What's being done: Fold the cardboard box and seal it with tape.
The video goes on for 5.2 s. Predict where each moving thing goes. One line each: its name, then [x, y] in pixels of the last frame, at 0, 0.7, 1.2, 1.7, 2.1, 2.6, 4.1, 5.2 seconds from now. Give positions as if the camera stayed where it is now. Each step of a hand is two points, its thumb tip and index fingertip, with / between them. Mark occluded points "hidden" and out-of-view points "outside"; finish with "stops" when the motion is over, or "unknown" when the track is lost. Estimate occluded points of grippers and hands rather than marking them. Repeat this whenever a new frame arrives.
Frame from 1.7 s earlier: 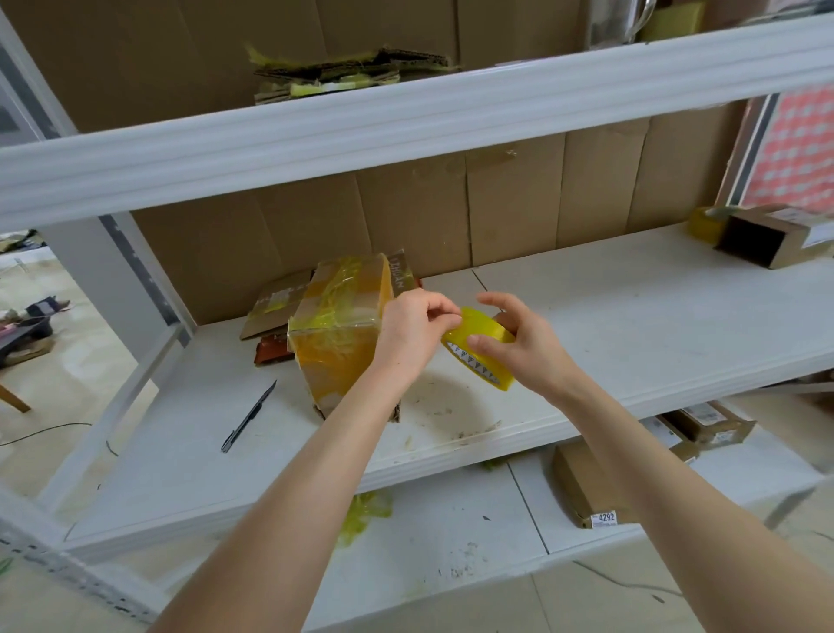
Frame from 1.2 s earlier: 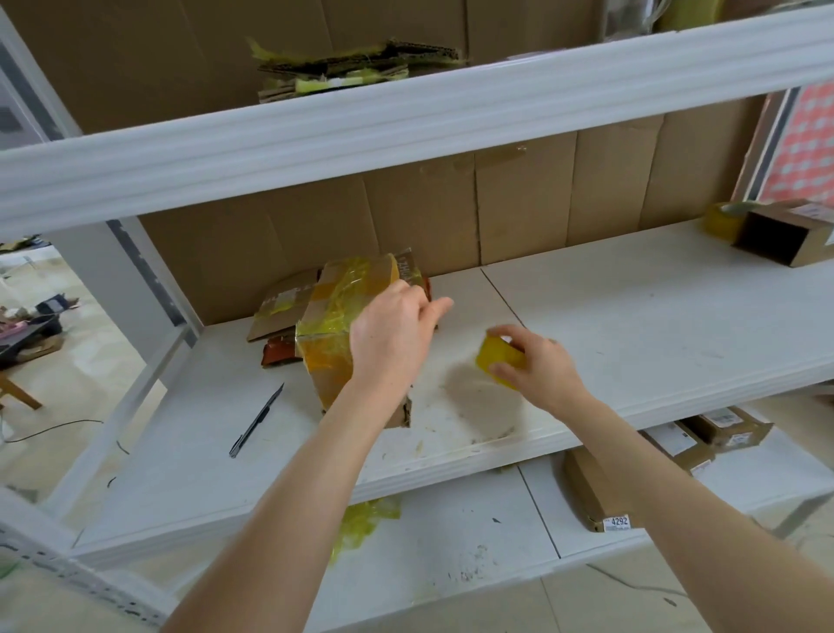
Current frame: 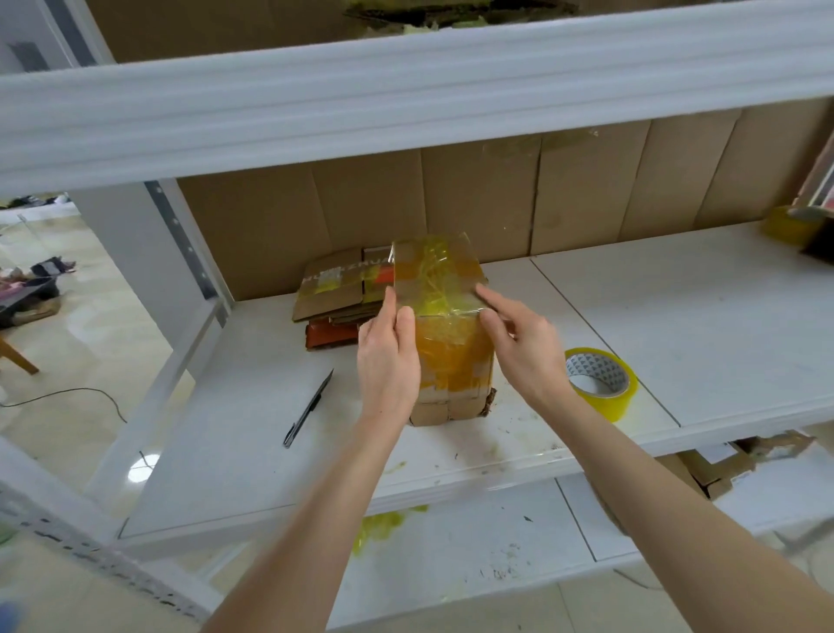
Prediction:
cardboard box covered in amber tape: [442, 326] [480, 323] [608, 253] [757, 271] [799, 242] [783, 232] hidden [764, 236]
ZHUANZHUAN printed cardboard box: [345, 282] [345, 282] [345, 282] [345, 282] [345, 282] [345, 282] [345, 282] [378, 268]
left hand: [402, 304]/[390, 279] [497, 357]/[466, 299] [571, 262]/[523, 270] [782, 260]/[776, 274] [812, 259]/[816, 223] [822, 256]/[813, 222] [399, 369]/[384, 342] [309, 289]/[287, 297]
right hand: [487, 304]/[478, 280] [464, 298]/[518, 272] [712, 244]/[683, 273] [800, 261]/[804, 239] [826, 255]/[815, 233] outside/[815, 215] [442, 334]/[428, 315] [458, 270]/[475, 273]

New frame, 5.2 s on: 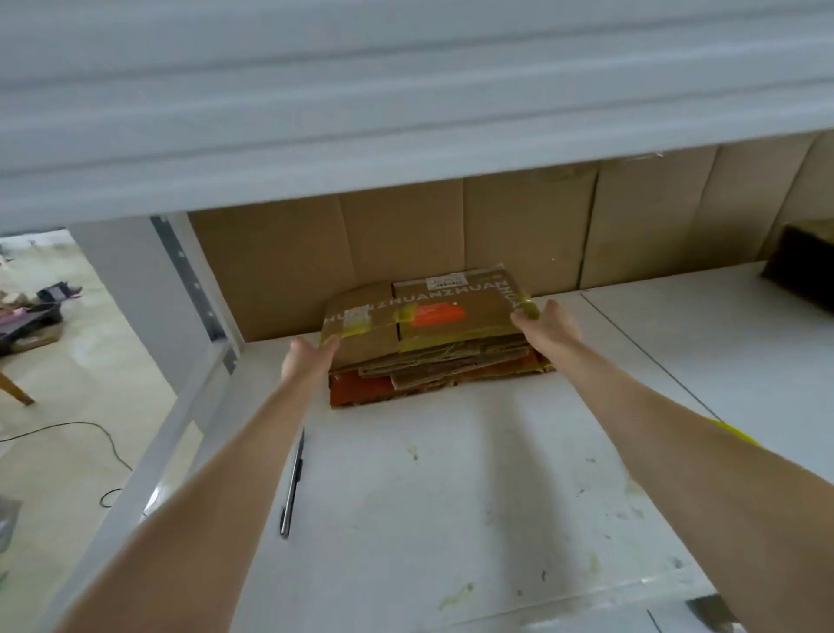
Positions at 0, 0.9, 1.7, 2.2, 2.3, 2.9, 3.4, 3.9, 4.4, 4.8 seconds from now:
ZHUANZHUAN printed cardboard box: [424, 313] [444, 302] [477, 400] [476, 398] [477, 396] [484, 390] [485, 366] [489, 347] [491, 343] [489, 325]
left hand: [335, 335]/[307, 343] [328, 331]/[314, 321] [355, 388]/[356, 348] [424, 402]/[403, 373] [412, 405]/[398, 411] [404, 397]/[408, 379] [450, 372]/[448, 333] [427, 428]/[428, 394] [460, 412]/[459, 391] [426, 322]/[431, 321]
right hand: [515, 312]/[534, 316] [560, 347]/[577, 321] [590, 434]/[646, 356] [615, 390]/[615, 339] [612, 390]/[622, 317] [624, 421]/[632, 327] [665, 312]/[609, 353] [678, 324]/[644, 337] [614, 343]/[649, 329] [577, 341]/[605, 316]

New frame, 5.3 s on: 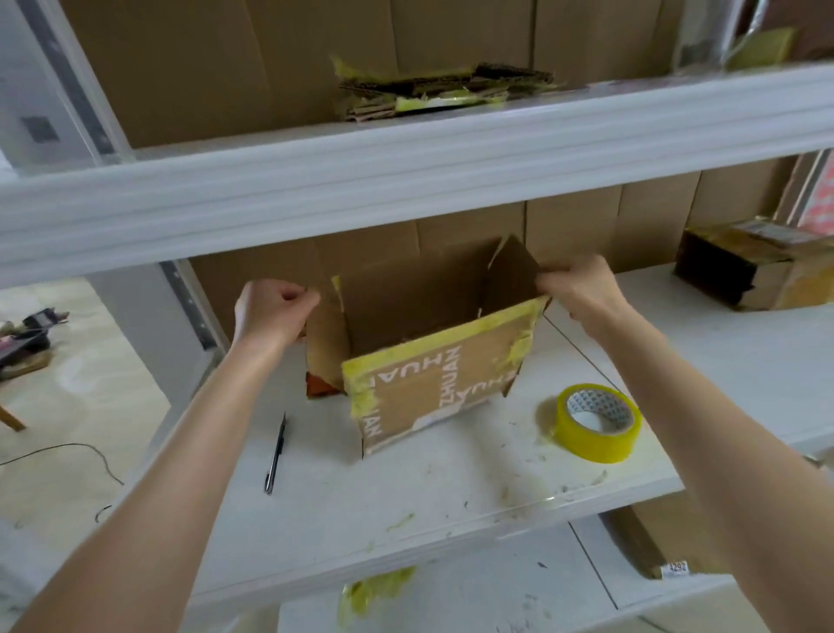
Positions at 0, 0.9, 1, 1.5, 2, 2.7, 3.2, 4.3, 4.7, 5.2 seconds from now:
ZHUANZHUAN printed cardboard box: [430, 350] [429, 373] [434, 379] [447, 390] [448, 392] [430, 392] [440, 395] [438, 405] [450, 404] [436, 398]
left hand: [312, 291]/[313, 308] [366, 375]/[335, 313] [403, 410]/[378, 335] [391, 370]/[388, 368] [402, 382]/[407, 352] [388, 313]/[378, 316] [386, 393]/[391, 397] [408, 392]/[390, 353] [429, 417]/[410, 351] [427, 415]/[404, 346]
right hand: [542, 285]/[536, 290] [529, 304]/[527, 304] [538, 302]/[537, 304] [522, 305]/[524, 278] [521, 298]/[529, 276] [497, 316]/[486, 316] [552, 299]/[498, 344] [482, 359]/[503, 310] [484, 388]/[494, 327] [498, 342]/[496, 332]

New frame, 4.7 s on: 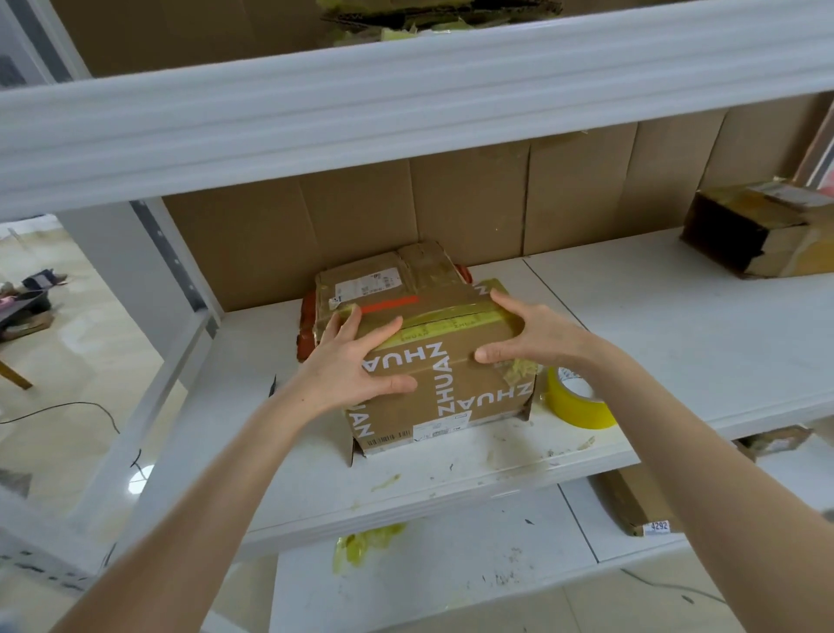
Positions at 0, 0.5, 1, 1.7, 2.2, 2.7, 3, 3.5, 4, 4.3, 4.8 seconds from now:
yellow tape roll: [579, 397] [579, 397] [575, 316] [442, 271] [409, 274] [423, 274] [434, 275] [434, 282] [435, 284] [439, 282] [431, 276]
left hand: [412, 381]/[396, 314] [411, 379]/[390, 308] [423, 380]/[403, 308] [411, 361]/[383, 308] [353, 292]/[363, 306] [317, 313]/[317, 329] [310, 346]/[314, 352] [324, 344]/[337, 342] [386, 323]/[371, 316] [319, 400]/[327, 390] [406, 330]/[357, 287]
right hand: [470, 352]/[486, 290] [487, 305]/[487, 295] [572, 319]/[571, 310] [388, 268]/[385, 237] [406, 287]/[397, 234] [395, 274]/[388, 233] [397, 281]/[374, 241] [388, 288]/[372, 239] [387, 289]/[373, 235] [386, 288]/[374, 233] [428, 279]/[424, 238]

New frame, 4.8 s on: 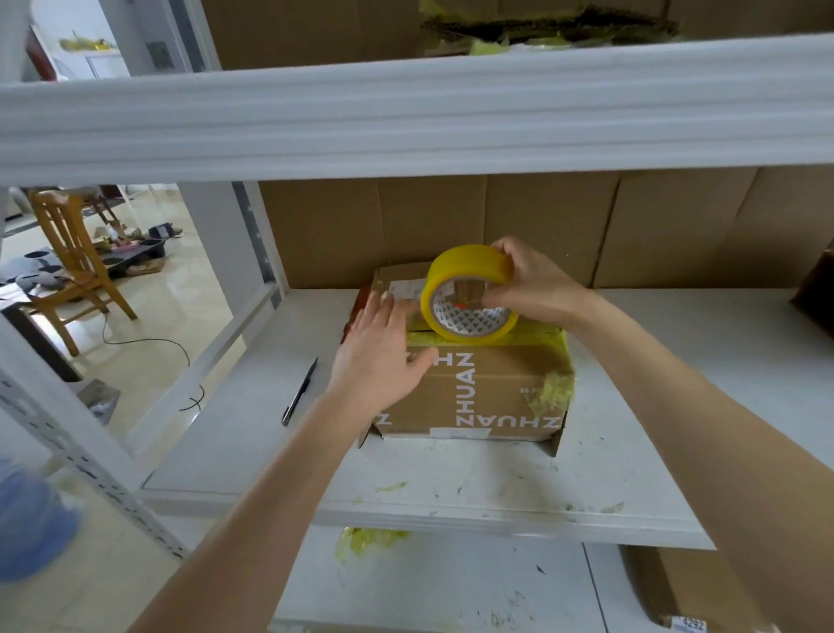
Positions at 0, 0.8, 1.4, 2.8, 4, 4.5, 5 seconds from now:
yellow tape roll: [469, 295] [551, 297] [604, 304] [594, 418] [570, 404] stops
ZHUANZHUAN printed cardboard box: [469, 378] [473, 370] [475, 367] [444, 379] [444, 387] stops
slim black utility knife: [300, 390] [300, 390] [300, 390] [300, 390] [287, 417] [324, 341] [539, 347]
left hand: [441, 343]/[404, 291] [506, 391]/[466, 311] [519, 393]/[501, 312] [542, 420]/[518, 360] [329, 353]/[325, 352] [305, 356]/[301, 363] [521, 356]/[513, 362]
right hand: [472, 297]/[479, 254] [548, 299]/[564, 257] [617, 292]/[592, 243] [575, 381]/[563, 369] [548, 358]/[538, 361] [550, 363]/[543, 357] [555, 360]/[552, 364]

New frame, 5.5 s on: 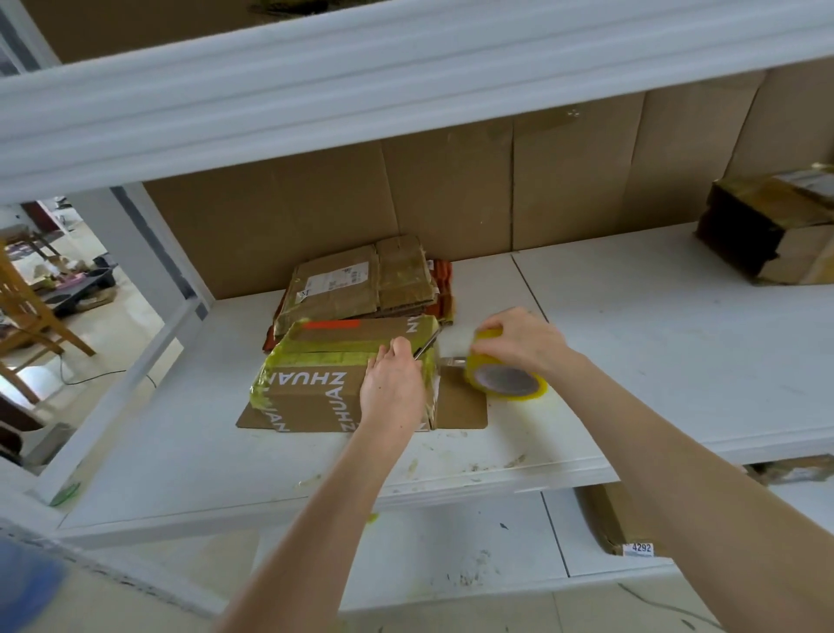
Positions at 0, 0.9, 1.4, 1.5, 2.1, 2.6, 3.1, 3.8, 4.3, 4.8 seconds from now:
yellow tape roll: [504, 368] [514, 375] [512, 383] [511, 383] [510, 335] [460, 334] [475, 316] [444, 333] [487, 311] [578, 348]
ZHUANZHUAN printed cardboard box: [347, 376] [347, 366] [349, 374] [349, 373] [351, 369] [351, 369] [349, 364] [349, 391] [401, 339] [504, 352]
slim black utility knife: [426, 343] [438, 343] [443, 355] [453, 348] [379, 327] [213, 387] [190, 413] stops
left hand: [412, 358]/[406, 358] [408, 361]/[426, 353] [408, 373]/[425, 362] [407, 372]/[424, 363] [360, 347]/[369, 323] [195, 413]/[204, 397] [412, 334]/[399, 308] [387, 394]/[372, 348] [397, 361]/[371, 316] [532, 375]/[520, 326]
right hand: [468, 343]/[471, 337] [480, 331]/[476, 345] [476, 336]/[477, 351] [473, 337]/[469, 348] [509, 297]/[510, 285] [457, 307]/[462, 290] [485, 294]/[484, 277] [446, 311]/[432, 298] [488, 306]/[480, 286] [586, 319]/[582, 299]

